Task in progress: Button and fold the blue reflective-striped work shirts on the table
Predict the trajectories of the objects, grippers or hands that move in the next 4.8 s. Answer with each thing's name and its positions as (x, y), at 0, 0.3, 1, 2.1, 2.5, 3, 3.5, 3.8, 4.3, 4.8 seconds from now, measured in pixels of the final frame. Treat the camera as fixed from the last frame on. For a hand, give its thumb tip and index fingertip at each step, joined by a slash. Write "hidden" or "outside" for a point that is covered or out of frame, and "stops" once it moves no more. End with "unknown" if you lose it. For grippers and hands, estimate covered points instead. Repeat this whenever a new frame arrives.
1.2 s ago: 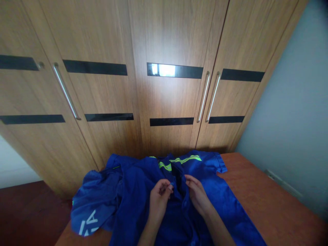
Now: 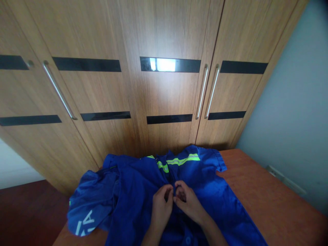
blue work shirt with reflective stripe: (175, 205) (174, 206) (176, 206) (180, 206) (182, 205) (179, 202) (179, 202) (180, 202) (178, 204) (175, 209)
left hand: (173, 191)/(176, 191) (173, 188)/(173, 190) (175, 190)/(174, 191) (176, 197)/(179, 201) (175, 192)/(178, 192) (169, 175)/(169, 173) (168, 174)/(167, 174) (167, 158)/(167, 159) (173, 180)/(173, 179) (172, 190)/(173, 190)
right hand: (175, 199)/(173, 188) (175, 195)/(172, 191) (177, 187)/(176, 191) (183, 170)/(180, 166) (188, 180)/(181, 179) (177, 178)/(182, 177) unknown

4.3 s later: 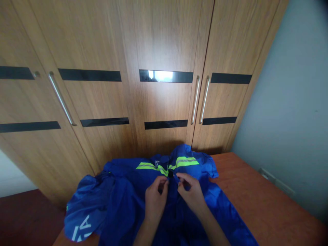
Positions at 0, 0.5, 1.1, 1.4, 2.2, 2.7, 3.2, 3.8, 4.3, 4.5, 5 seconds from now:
blue work shirt with reflective stripe: (173, 205) (171, 211) (168, 217) (167, 216) (171, 213) (176, 214) (178, 213) (181, 212) stops
left hand: (169, 182)/(169, 182) (168, 193)/(169, 193) (168, 194)/(170, 194) (167, 191)/(166, 192) (168, 193)/(167, 194) (172, 199)/(173, 200) (173, 198)/(175, 199) (174, 204)/(179, 206) (173, 205)/(178, 207) (173, 205)/(178, 206) (174, 203)/(179, 204)
right hand: (179, 183)/(174, 177) (175, 199)/(169, 190) (171, 207)/(166, 189) (170, 206)/(165, 190) (172, 189)/(171, 195) (172, 183)/(170, 179) (185, 183)/(184, 181) (179, 176)/(173, 174) (177, 172)/(176, 168) (179, 175)/(178, 173) (185, 170)/(184, 170)

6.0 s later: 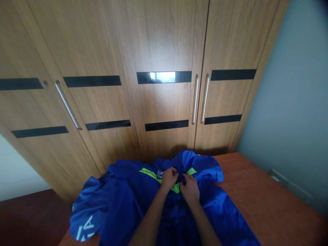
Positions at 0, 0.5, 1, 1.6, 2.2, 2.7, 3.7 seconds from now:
left hand: (179, 172)/(177, 172) (176, 170)/(176, 172) (173, 178)/(175, 177) (174, 178)/(176, 177) (173, 177)/(175, 176) (175, 180)/(176, 178) (173, 183)/(175, 184)
right hand: (183, 183)/(183, 175) (186, 179)/(183, 172) (182, 184)/(177, 175) (178, 188)/(175, 176) (178, 182)/(176, 176) (179, 178)/(177, 178) (180, 177)/(181, 182)

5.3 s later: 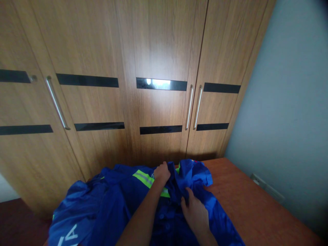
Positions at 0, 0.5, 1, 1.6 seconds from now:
blue work shirt with reflective stripe: (170, 212) (169, 214) (170, 194) (168, 210)
left hand: (169, 169)/(166, 166) (146, 151)/(150, 149) (151, 123)/(152, 117) (156, 203)/(160, 193)
right hand: (185, 199)/(186, 189) (196, 156)/(191, 153) (184, 123)/(182, 118) (169, 190)/(163, 182)

